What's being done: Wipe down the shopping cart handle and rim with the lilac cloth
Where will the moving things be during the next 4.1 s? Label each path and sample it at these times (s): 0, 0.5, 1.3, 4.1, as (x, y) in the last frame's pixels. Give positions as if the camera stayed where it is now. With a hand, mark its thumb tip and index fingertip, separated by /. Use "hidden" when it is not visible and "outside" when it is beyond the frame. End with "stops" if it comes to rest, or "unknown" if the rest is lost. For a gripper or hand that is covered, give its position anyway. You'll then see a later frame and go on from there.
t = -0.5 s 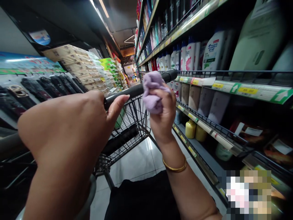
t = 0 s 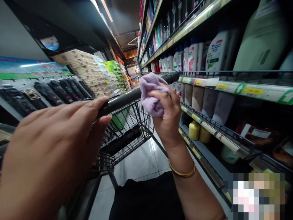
lilac cloth: (152, 95) (137, 98) (33, 122) (41, 136)
black wire shopping cart: hidden hidden (46, 208) outside
right hand: (150, 103)/(143, 96) (134, 103)/(127, 89) (48, 130)/(37, 132) (23, 129)/(36, 122)

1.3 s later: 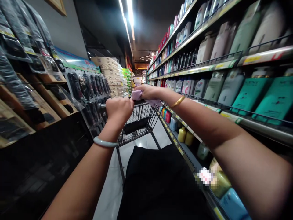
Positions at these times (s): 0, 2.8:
lilac cloth: (138, 95) (132, 101)
right hand: (141, 99)/(135, 99) (133, 97)/(131, 96)

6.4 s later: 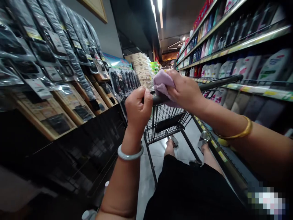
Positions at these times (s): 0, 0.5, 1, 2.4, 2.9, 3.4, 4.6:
lilac cloth: (164, 86) (166, 92) (169, 102) hidden (128, 109) (145, 135) (165, 125)
black wire shopping cart: (167, 117) (160, 118) (158, 120) (162, 122) (165, 125) (169, 127) (176, 116)
left hand: (150, 89)/(146, 105) (144, 89)/(146, 104) (141, 90)/(150, 103) unknown
right hand: (158, 85)/(159, 78) (168, 99)/(162, 85) (166, 119)/(154, 114) (166, 87)/(160, 94) (161, 98)/(160, 97) (169, 97)/(162, 97) (175, 83)/(170, 86)

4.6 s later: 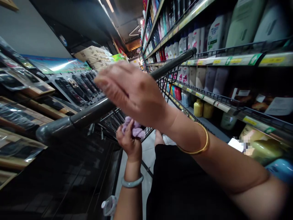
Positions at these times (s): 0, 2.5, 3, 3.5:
lilac cloth: (133, 128) hidden hidden (102, 143)
black wire shopping cart: (142, 113) (134, 120) (133, 120) (135, 116)
right hand: (92, 84)/(97, 87) (117, 84)/(119, 87) (121, 88)/(124, 91) (121, 79)/(130, 91)

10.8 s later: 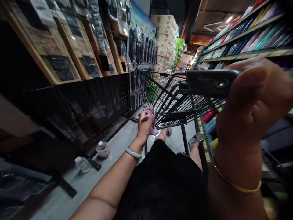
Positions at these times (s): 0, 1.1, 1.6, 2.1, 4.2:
lilac cloth: (151, 119) hidden (189, 83) (285, 91) (203, 78)
black wire shopping cart: (172, 103) (233, 99) (257, 89) (257, 89) (197, 99)
right hand: (263, 70)/(216, 93) (204, 79)/(203, 74) (167, 144)/(170, 110) (259, 93)/outside (207, 81)/(212, 67)

